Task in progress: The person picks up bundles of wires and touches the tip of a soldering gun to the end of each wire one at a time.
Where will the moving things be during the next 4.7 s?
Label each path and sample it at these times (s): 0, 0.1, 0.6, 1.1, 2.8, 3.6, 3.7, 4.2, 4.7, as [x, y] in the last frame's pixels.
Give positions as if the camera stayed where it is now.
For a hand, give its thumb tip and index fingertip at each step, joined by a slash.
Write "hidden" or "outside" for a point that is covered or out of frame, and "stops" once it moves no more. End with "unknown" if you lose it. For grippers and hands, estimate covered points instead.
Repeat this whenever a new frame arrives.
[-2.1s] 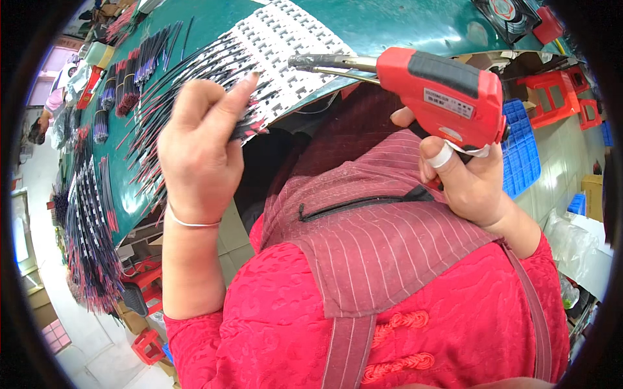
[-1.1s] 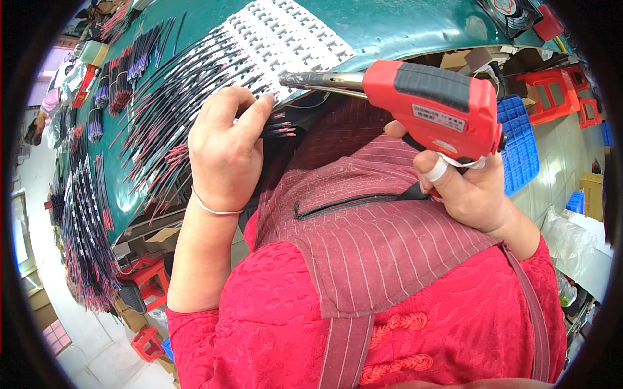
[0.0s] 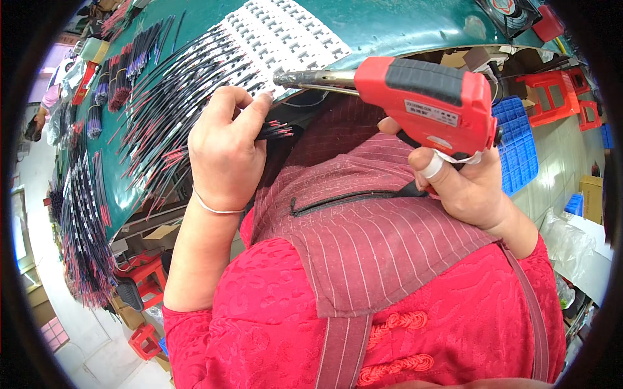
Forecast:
red soldering gun: [423, 103] [422, 103] [418, 104] [414, 103] [418, 103] [423, 104] [425, 102] [463, 80] hidden
small bunch of black red-tipped wires: [273, 130] [273, 130] [275, 128] [276, 128] [264, 124] [259, 133] [257, 136] [218, 146] [214, 137]
left hand: [251, 123]/[269, 96] [251, 122]/[268, 97] [251, 125]/[269, 98] [253, 123]/[270, 96] [251, 110]/[269, 97] [243, 118]/[264, 99] [245, 119]/[263, 101] [201, 136]/[212, 99] [197, 133]/[202, 102]
right hand: [411, 160]/[403, 120] [410, 160]/[402, 123] [405, 157]/[398, 127] [404, 156]/[395, 125] [405, 158]/[402, 132] [407, 155]/[401, 124] [411, 152]/[403, 122] [439, 129]/[434, 95] unknown

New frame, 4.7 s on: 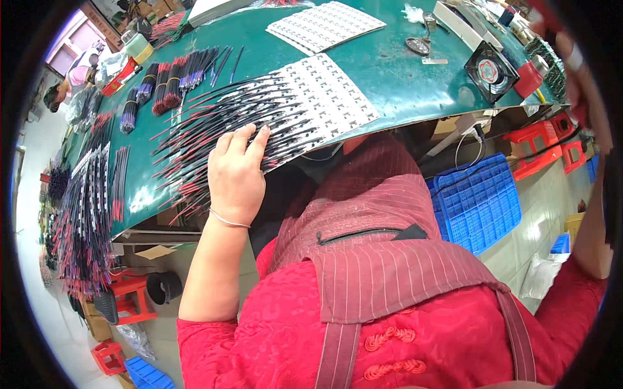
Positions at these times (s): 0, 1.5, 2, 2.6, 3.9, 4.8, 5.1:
bundle of black red-tipped wires: [120, 181] [121, 160] [121, 159] [122, 157] [102, 157] [112, 135] [129, 104]
left hand: [252, 154]/[264, 129] [118, 172]/[117, 170] [116, 173]/[114, 173] [122, 173]/[118, 171] [88, 139]/[91, 132] [115, 113]/[115, 107] [134, 83]/[135, 80]
right hand: [541, 74]/[542, 63] [440, 58]/[413, 60] [443, 58]/[416, 61] [446, 64]/[423, 66] [440, 64]/[420, 61] [439, 65]/[418, 65] [439, 66]/[416, 67]

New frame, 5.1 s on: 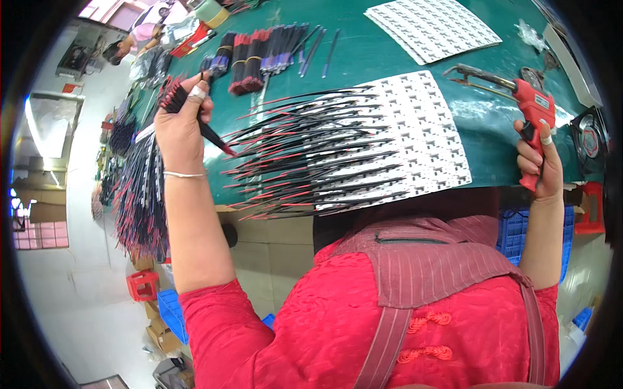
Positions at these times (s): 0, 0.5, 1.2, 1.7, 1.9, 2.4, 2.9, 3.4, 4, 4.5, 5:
red soldering gun: [534, 107] [536, 112] [499, 107] [485, 107] [481, 106] [477, 105] [477, 104] [488, 105] [485, 106] [482, 108] [487, 107]
bundle of black red-tipped wires: [195, 117] [364, 87] [381, 103] [383, 103] [384, 102] [385, 101] [384, 101] [382, 99] stops
left hand: [200, 82]/[201, 75] [361, 76]/[371, 70] [362, 98]/[387, 85] [364, 98]/[388, 84] [365, 98]/[388, 83] [379, 93]/[386, 84] [364, 97]/[388, 83] [362, 96]/[387, 83] [369, 87]/[385, 86] stops
right hand: [545, 125]/[522, 114] [547, 130]/[523, 113] [484, 142]/[480, 120] [470, 143]/[471, 128] [468, 141]/[470, 127] [463, 141]/[466, 123] [461, 140]/[464, 126] [472, 139]/[473, 116] [468, 138]/[468, 124] [463, 142]/[467, 130] [469, 137]/[471, 121]

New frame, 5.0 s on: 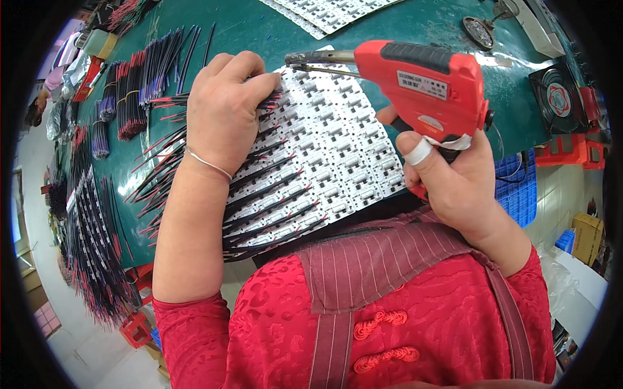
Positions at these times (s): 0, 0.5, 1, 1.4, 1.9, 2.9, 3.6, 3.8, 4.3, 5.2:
red soldering gun: [423, 86] [440, 96] [451, 109] [460, 110] [447, 107] [441, 110] [433, 109] [430, 109] [424, 108] [438, 107]
bundle of black red-tipped wires: [267, 101] [256, 101] [255, 157] [246, 114] [275, 118] [276, 117] [280, 119] stops
left hand: [258, 91]/[270, 85] [243, 92]/[265, 81] [241, 144]/[261, 125] [222, 125]/[248, 68] [263, 100]/[276, 84] [254, 112]/[275, 85] [263, 113]/[284, 92] stops
right hand: [398, 137]/[399, 109] [414, 148]/[408, 118] [426, 159]/[420, 125] [431, 161]/[429, 124] [423, 158]/[415, 123] [415, 163]/[410, 126] [408, 164]/[404, 130] [408, 162]/[405, 132] [399, 162]/[401, 130] [412, 160]/[410, 124]

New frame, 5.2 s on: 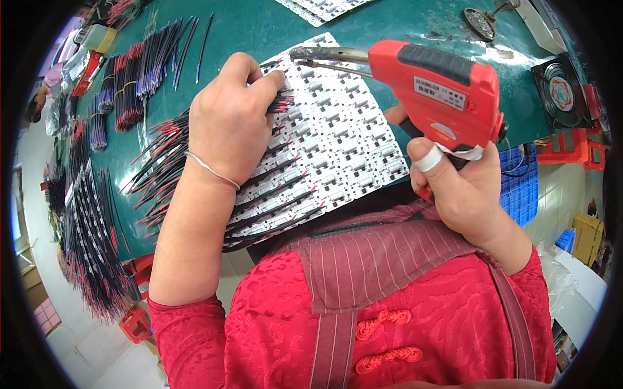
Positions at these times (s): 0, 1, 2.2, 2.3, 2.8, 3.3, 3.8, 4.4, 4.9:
red soldering gun: [438, 90] [428, 95] [452, 109] [452, 109] [447, 111] [446, 112] [446, 112] [440, 114] [436, 114]
bundle of black red-tipped wires: [277, 102] [263, 94] [274, 124] [276, 122] [280, 121] [280, 122] [276, 117] [282, 116] [283, 114]
left hand: [261, 102]/[278, 80] [243, 92]/[273, 72] [260, 105]/[278, 80] [255, 110]/[280, 88] [258, 115]/[284, 91] [263, 113]/[287, 88] [256, 113]/[281, 86] [265, 115]/[287, 91] [266, 113]/[287, 91]
right hand: [412, 145]/[409, 108] [402, 150]/[404, 129] [424, 161]/[423, 122] [424, 161]/[422, 121] [420, 164]/[418, 127] unknown

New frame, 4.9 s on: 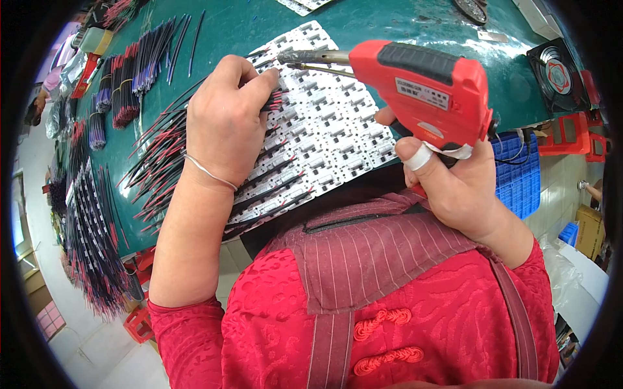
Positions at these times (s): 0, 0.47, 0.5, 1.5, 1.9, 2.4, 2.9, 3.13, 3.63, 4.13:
red soldering gun: [422, 89] [423, 89] [426, 88] [432, 89] [426, 89] [439, 86] [440, 93] [446, 97] [451, 105] [451, 106]
bundle of black red-tipped wires: [272, 101] [272, 99] [272, 100] [259, 94] [258, 93] [260, 94] [255, 105] [213, 112] [262, 122] [264, 121]
left hand: [255, 101]/[274, 78] [256, 99]/[275, 77] [256, 99]/[275, 77] [239, 92]/[271, 71] [238, 89]/[271, 71] [242, 90]/[271, 73] [239, 96]/[265, 78] [199, 107]/[233, 64] [240, 106]/[262, 63] [250, 107]/[270, 83]
right hand: [397, 146]/[395, 112] [399, 145]/[399, 120] [400, 145]/[400, 118] [404, 148]/[403, 117] [402, 146]/[402, 118] [413, 141]/[412, 106] [412, 148]/[411, 115] [418, 150]/[415, 117] [423, 159]/[417, 124] [425, 158]/[420, 124]

